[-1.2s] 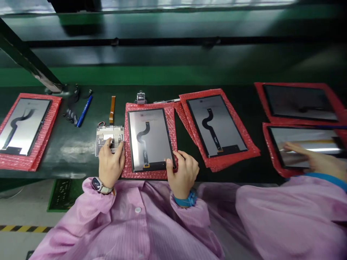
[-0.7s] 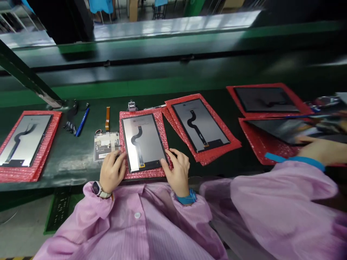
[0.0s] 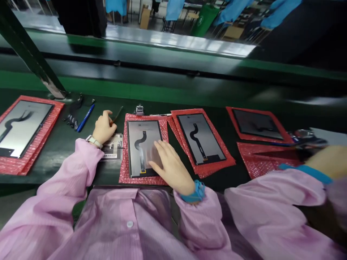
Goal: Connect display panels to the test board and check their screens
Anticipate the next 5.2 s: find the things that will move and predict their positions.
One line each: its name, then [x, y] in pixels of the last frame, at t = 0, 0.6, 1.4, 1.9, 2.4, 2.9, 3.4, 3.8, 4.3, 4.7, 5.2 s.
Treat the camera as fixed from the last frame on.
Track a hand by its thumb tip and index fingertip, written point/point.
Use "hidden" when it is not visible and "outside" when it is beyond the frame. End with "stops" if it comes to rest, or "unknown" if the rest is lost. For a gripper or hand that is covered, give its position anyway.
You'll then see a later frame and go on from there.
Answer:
display panel with black ribbon cable: [145, 148] [145, 148] [147, 143] [149, 144] [149, 144] [149, 146] [148, 147] [148, 147] [148, 147] [149, 146] [130, 139]
orange flex cable: [116, 116] [115, 113] [132, 137] hidden hidden hidden [121, 134] [118, 135] stops
left hand: [113, 126]/[113, 116] [118, 114]/[122, 119] [134, 137]/[131, 142] [136, 141]/[130, 148] [137, 142]/[130, 147] [135, 144]/[132, 148] [119, 129]/[118, 131] [120, 159]/[121, 151] [118, 159]/[121, 149] [137, 175]/[137, 162] [113, 144]/[120, 146]
right hand: [150, 160]/[154, 143] [138, 149]/[137, 134] [140, 142]/[141, 149] [137, 144]/[139, 149] [137, 143]/[138, 149] [133, 147]/[137, 150] [141, 141]/[134, 140] [150, 130]/[143, 134] [167, 145]/[164, 144] [166, 168]/[169, 157] [126, 181]/[130, 158]

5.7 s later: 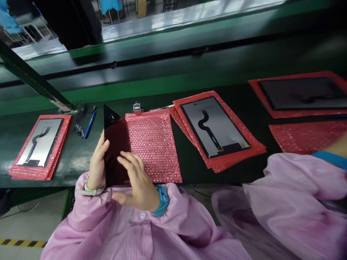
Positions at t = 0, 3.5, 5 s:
display panel with black ribbon cable: [117, 148] [124, 142] [131, 135]
left hand: [108, 140]/[112, 130] [114, 162]/[116, 165] [108, 127]/[122, 124]
right hand: [110, 192]/[117, 158] [117, 191]/[113, 174] [143, 161]/[145, 140]

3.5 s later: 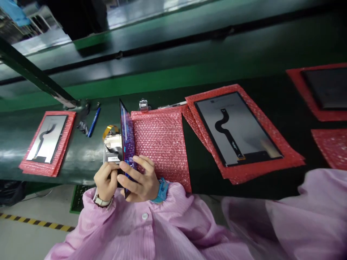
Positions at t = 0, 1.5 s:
display panel with black ribbon cable: [127, 144] [135, 136]
left hand: [117, 164]/[119, 167] [111, 127]/[126, 124]
right hand: [119, 198]/[115, 180] [148, 168]/[151, 144]

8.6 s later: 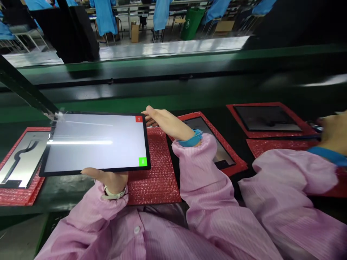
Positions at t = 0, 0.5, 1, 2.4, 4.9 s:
display panel with black ribbon cable: [98, 143] [106, 140] [111, 138] [112, 130] [143, 138]
left hand: [74, 167]/[89, 132] [78, 162]/[95, 131] [84, 158]/[110, 131] [86, 143]/[115, 128] [127, 154]/[136, 143]
right hand: [146, 102]/[137, 117] [158, 93]/[138, 115] [162, 90]/[141, 115] [157, 110]/[161, 135] [185, 157]/[186, 163]

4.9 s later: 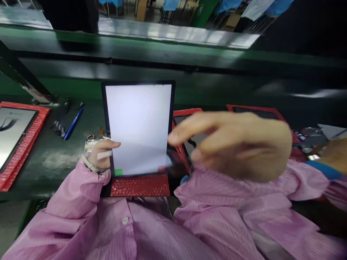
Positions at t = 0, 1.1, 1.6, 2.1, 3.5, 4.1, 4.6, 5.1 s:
display panel with black ribbon cable: [139, 129] [146, 131] [144, 131] [144, 130] [144, 128] [134, 130] [135, 136] [155, 151]
clear protective film: hidden [142, 118] [145, 128] [164, 141] hidden hidden hidden hidden
left hand: [119, 145]/[131, 134] [121, 124]/[138, 122] [112, 122]/[126, 117] [113, 121]/[127, 119] [112, 122]/[130, 120] [105, 117]/[121, 116] [108, 113]/[135, 122] unknown
right hand: [194, 159]/[193, 166] [164, 79]/[166, 92] [164, 110]/[170, 103] [184, 118]/[190, 119] unknown

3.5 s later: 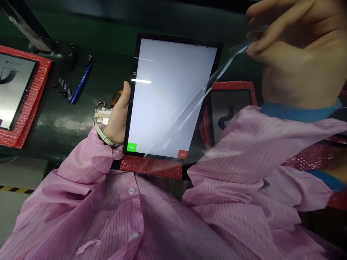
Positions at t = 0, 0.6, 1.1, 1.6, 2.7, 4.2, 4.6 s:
display panel with black ribbon cable: [170, 97] [155, 98] [157, 107] [188, 131] [185, 146] [154, 143] [152, 145]
left hand: [125, 85]/[149, 85] [116, 76]/[137, 77] [121, 69]/[155, 88] unknown

